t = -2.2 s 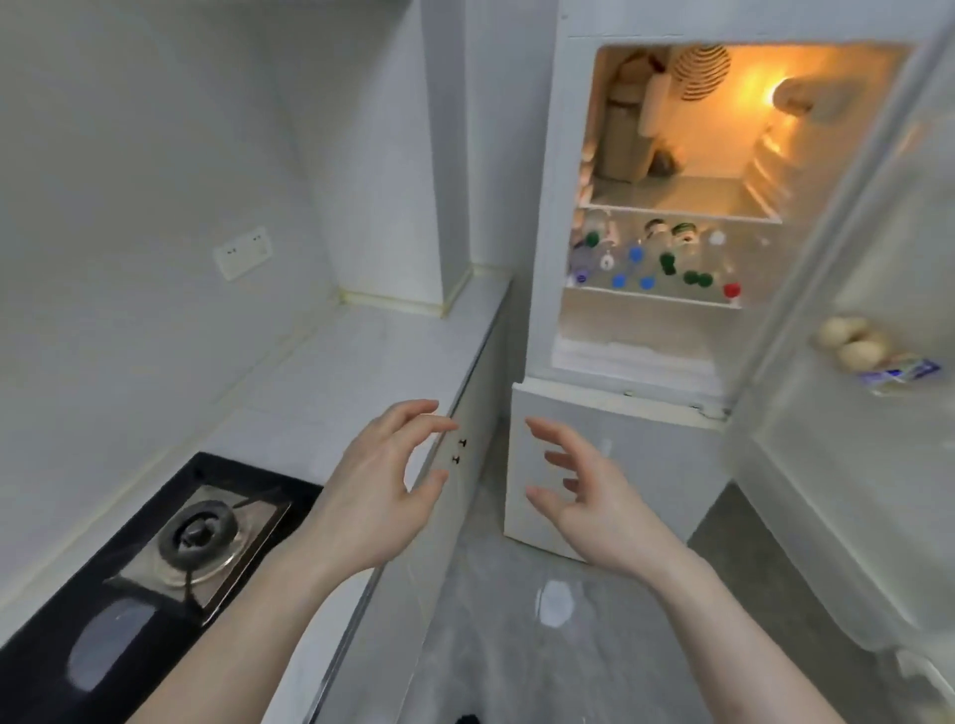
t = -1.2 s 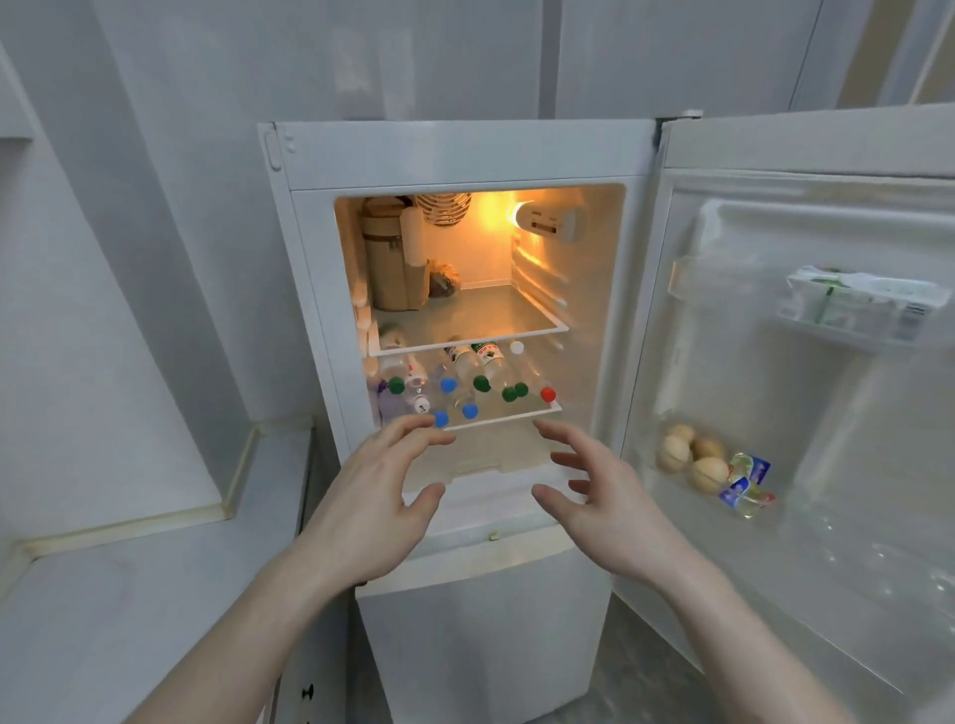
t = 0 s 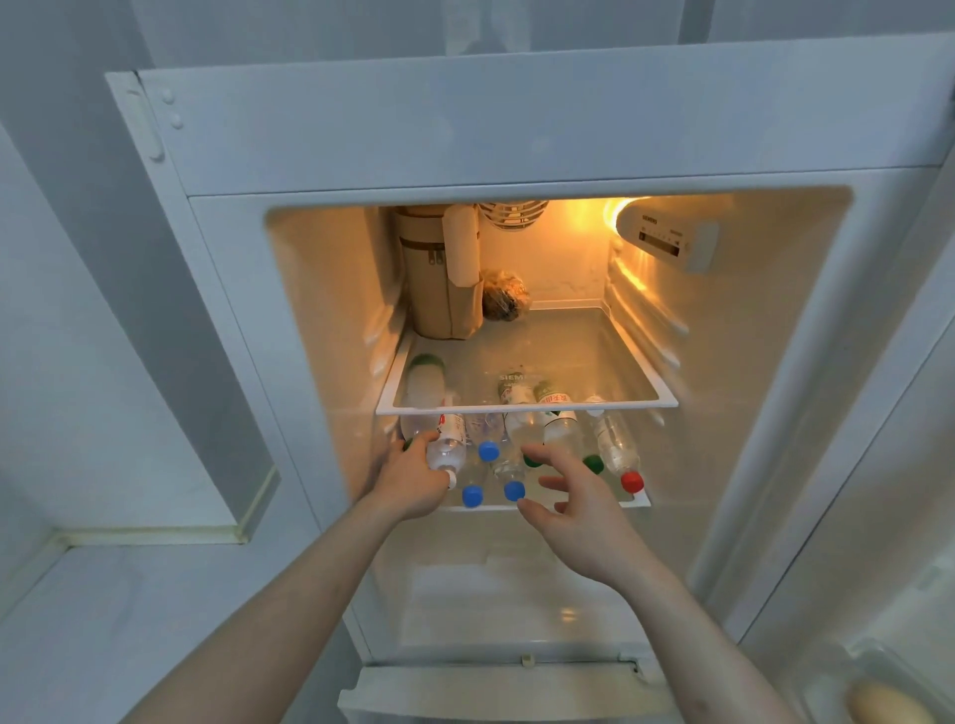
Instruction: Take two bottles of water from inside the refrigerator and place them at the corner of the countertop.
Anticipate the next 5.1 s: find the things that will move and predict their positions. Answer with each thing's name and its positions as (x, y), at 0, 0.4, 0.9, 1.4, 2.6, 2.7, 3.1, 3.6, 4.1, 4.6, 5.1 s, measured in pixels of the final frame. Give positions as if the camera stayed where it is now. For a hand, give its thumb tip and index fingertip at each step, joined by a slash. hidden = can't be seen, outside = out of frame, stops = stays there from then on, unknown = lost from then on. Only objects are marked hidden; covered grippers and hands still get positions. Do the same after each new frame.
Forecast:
green-capped water bottle: (424, 394) (424, 394) (426, 401) (422, 419) (414, 428) (413, 429) (410, 439) (391, 460) (377, 524) (331, 706) outside
white-capped bottle with red lettering: (449, 439) (449, 439) (449, 439) (449, 439) (449, 439) (449, 439) (449, 443) (455, 445) (470, 462) (434, 595) outside
left hand: (448, 475)/(437, 433) (435, 466)/(437, 435) (440, 443)/(444, 437) (443, 450)/(440, 445) (416, 456)/(418, 452) (413, 454)/(415, 450) (399, 454)/(404, 453) (357, 472)/(366, 464) (332, 529)/(346, 529) (259, 717)/(276, 723) outside
right hand: (521, 497)/(522, 443) (519, 499)/(520, 449) (528, 504)/(530, 460) (552, 457)/(576, 426) (538, 421)/(551, 415) (498, 451)/(503, 442) (438, 476)/(455, 473) (441, 474)/(462, 467) (483, 483)/(487, 471) (438, 577)/(436, 569) outside

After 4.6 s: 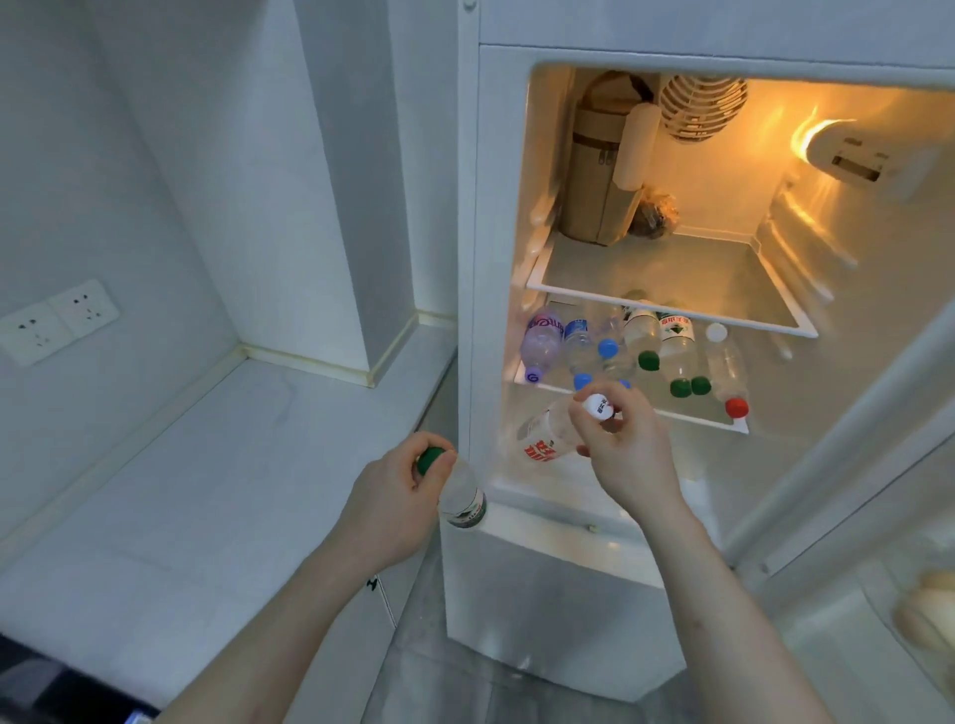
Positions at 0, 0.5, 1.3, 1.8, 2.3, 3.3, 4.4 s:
green-capped water bottle: (457, 491) (312, 660) outside hidden hidden hidden hidden
white-capped bottle with red lettering: (557, 430) (370, 619) outside hidden hidden hidden hidden
left hand: (445, 450)/(454, 458) (284, 639)/(286, 645) outside unknown
right hand: (575, 406)/(575, 400) (368, 574)/(370, 572) outside unknown

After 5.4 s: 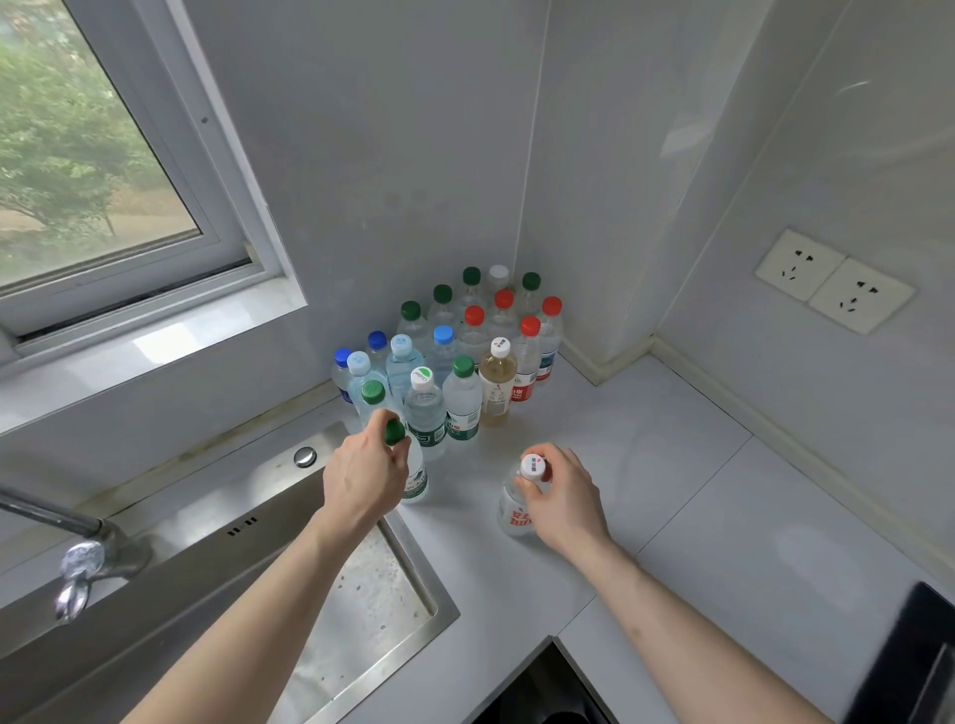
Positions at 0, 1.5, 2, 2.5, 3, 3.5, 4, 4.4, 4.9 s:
white-capped bottle with red lettering: (521, 502) (446, 443) (446, 443) (446, 443) hidden hidden hidden hidden hidden
left hand: (402, 431)/(390, 424) (403, 442)/(389, 393) (537, 495)/(555, 470) outside unknown
right hand: (523, 476)/(525, 465) (487, 453)/(491, 407) (647, 544)/(649, 499) outside unknown

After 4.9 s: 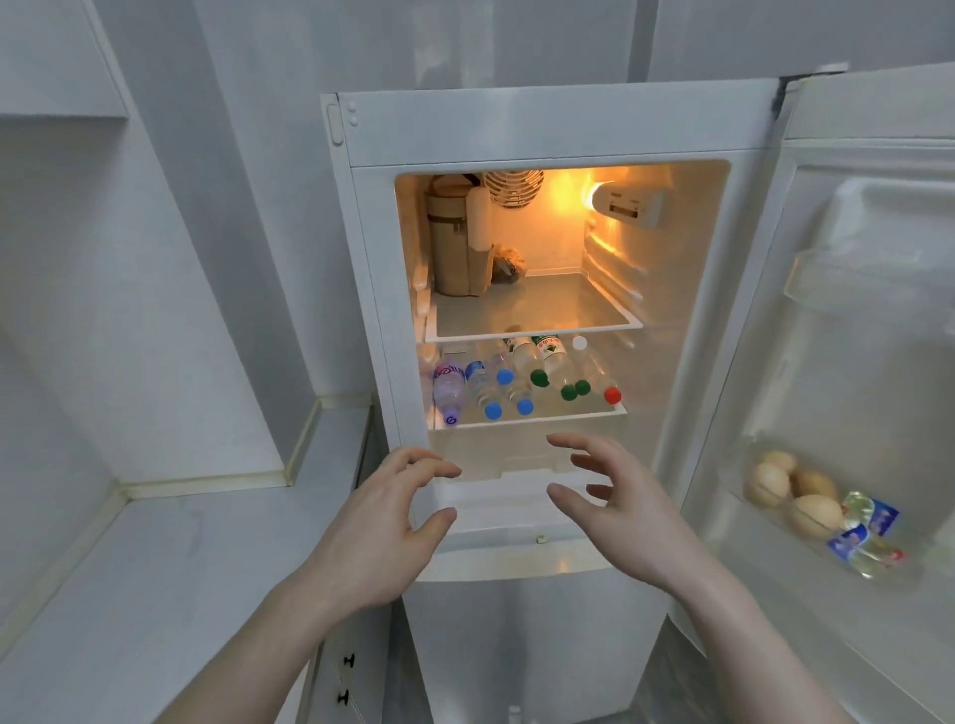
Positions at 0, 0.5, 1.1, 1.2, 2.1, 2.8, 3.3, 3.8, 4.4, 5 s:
purple water bottle: (449, 391) (449, 391) (449, 391) (449, 387) (448, 392) (452, 395) (461, 418) (456, 447) (433, 483) (334, 639)
blue-capped bottle without label: (501, 364) (501, 364) (501, 364) (501, 364) (510, 359) (533, 370) (536, 400) (540, 409) (510, 439) (401, 570)
left hand: (452, 505)/(461, 469) (483, 427)/(477, 401) (469, 426)/(461, 406) (466, 428)/(460, 406) (465, 434)/(466, 417) (467, 400)/(473, 389) (463, 397)/(469, 387) (456, 417)/(459, 409) (430, 451)/(432, 445) (315, 609)/(322, 600)
right hand: (554, 485)/(550, 439) (525, 407)/(523, 377) (500, 390)/(502, 360) (497, 392)/(500, 361) (506, 370)/(512, 361) (546, 355)/(552, 348) (540, 375)/(546, 370) (542, 380)/(547, 374) (509, 407)/(513, 400) (381, 534)/(381, 525)

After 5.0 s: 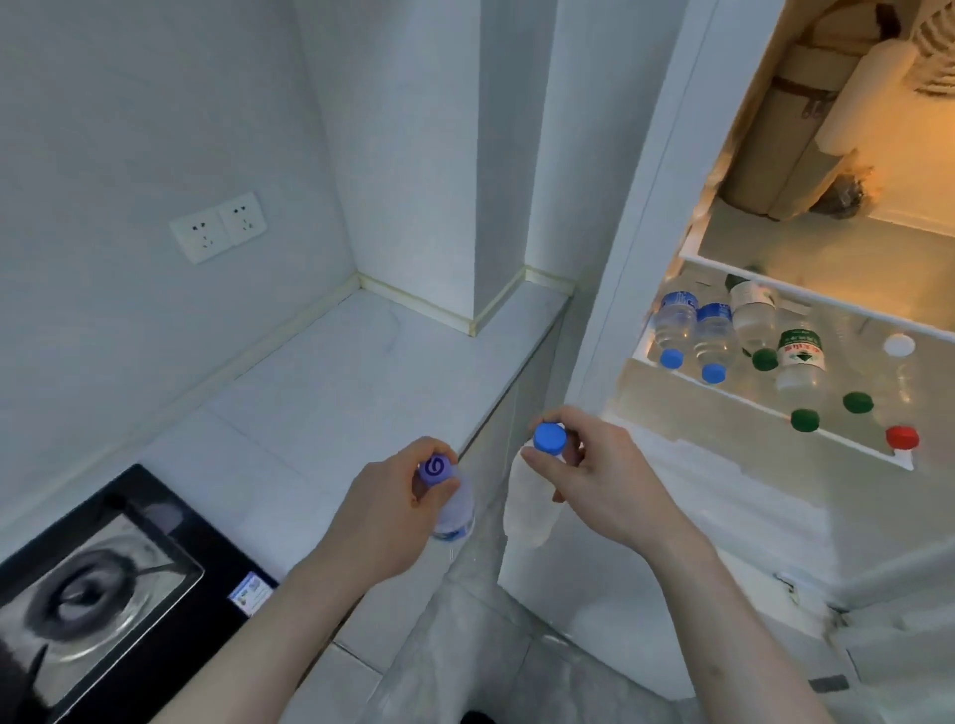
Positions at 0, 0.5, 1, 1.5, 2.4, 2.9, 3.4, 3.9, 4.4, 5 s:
purple water bottle: (449, 502) (227, 608) outside hidden hidden hidden hidden hidden hidden hidden
blue-capped bottle without label: (533, 491) (338, 525) outside outside hidden hidden hidden hidden hidden hidden
left hand: (445, 476)/(453, 473) (211, 599)/(217, 588) outside unknown
right hand: (530, 449)/(534, 440) (313, 507)/(313, 496) outside unknown

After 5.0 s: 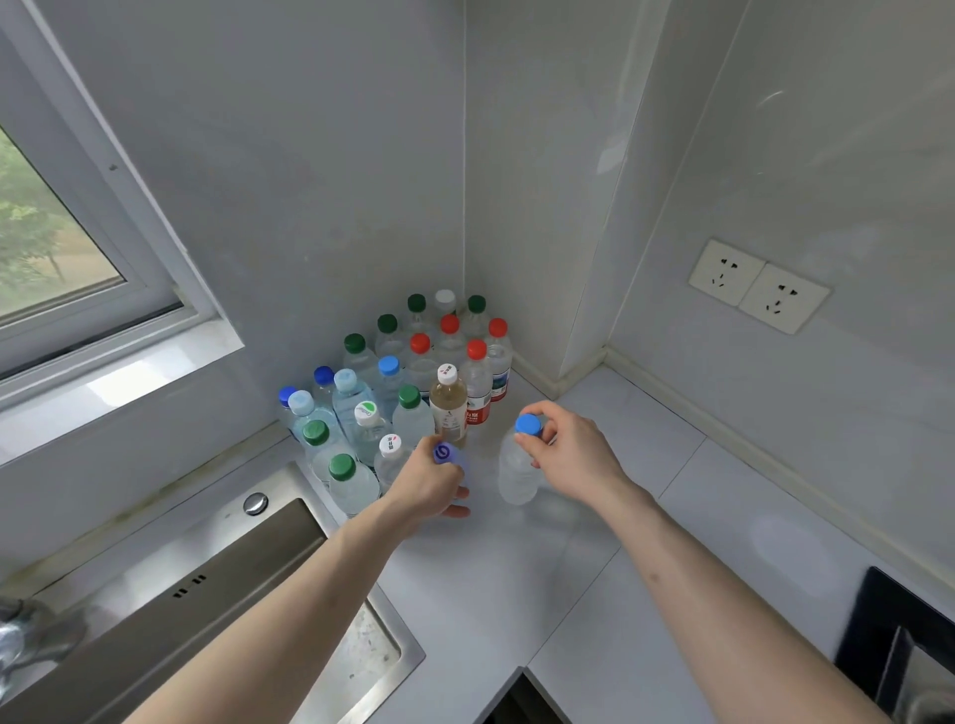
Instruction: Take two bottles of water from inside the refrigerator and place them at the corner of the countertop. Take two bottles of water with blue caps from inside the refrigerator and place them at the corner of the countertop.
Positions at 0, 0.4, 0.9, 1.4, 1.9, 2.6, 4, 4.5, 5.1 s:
blue-capped bottle without label: (519, 463) (484, 448) (482, 441) (482, 441) (482, 441) hidden hidden hidden hidden
left hand: (458, 473)/(447, 440) (455, 475)/(443, 432) (444, 477)/(443, 427) (463, 533)/(489, 485) (660, 639)/(703, 587) unknown
right hand: (519, 433)/(521, 424) (485, 421)/(481, 406) (495, 428)/(490, 385) (584, 551)/(580, 494) (772, 704)/(792, 630) unknown

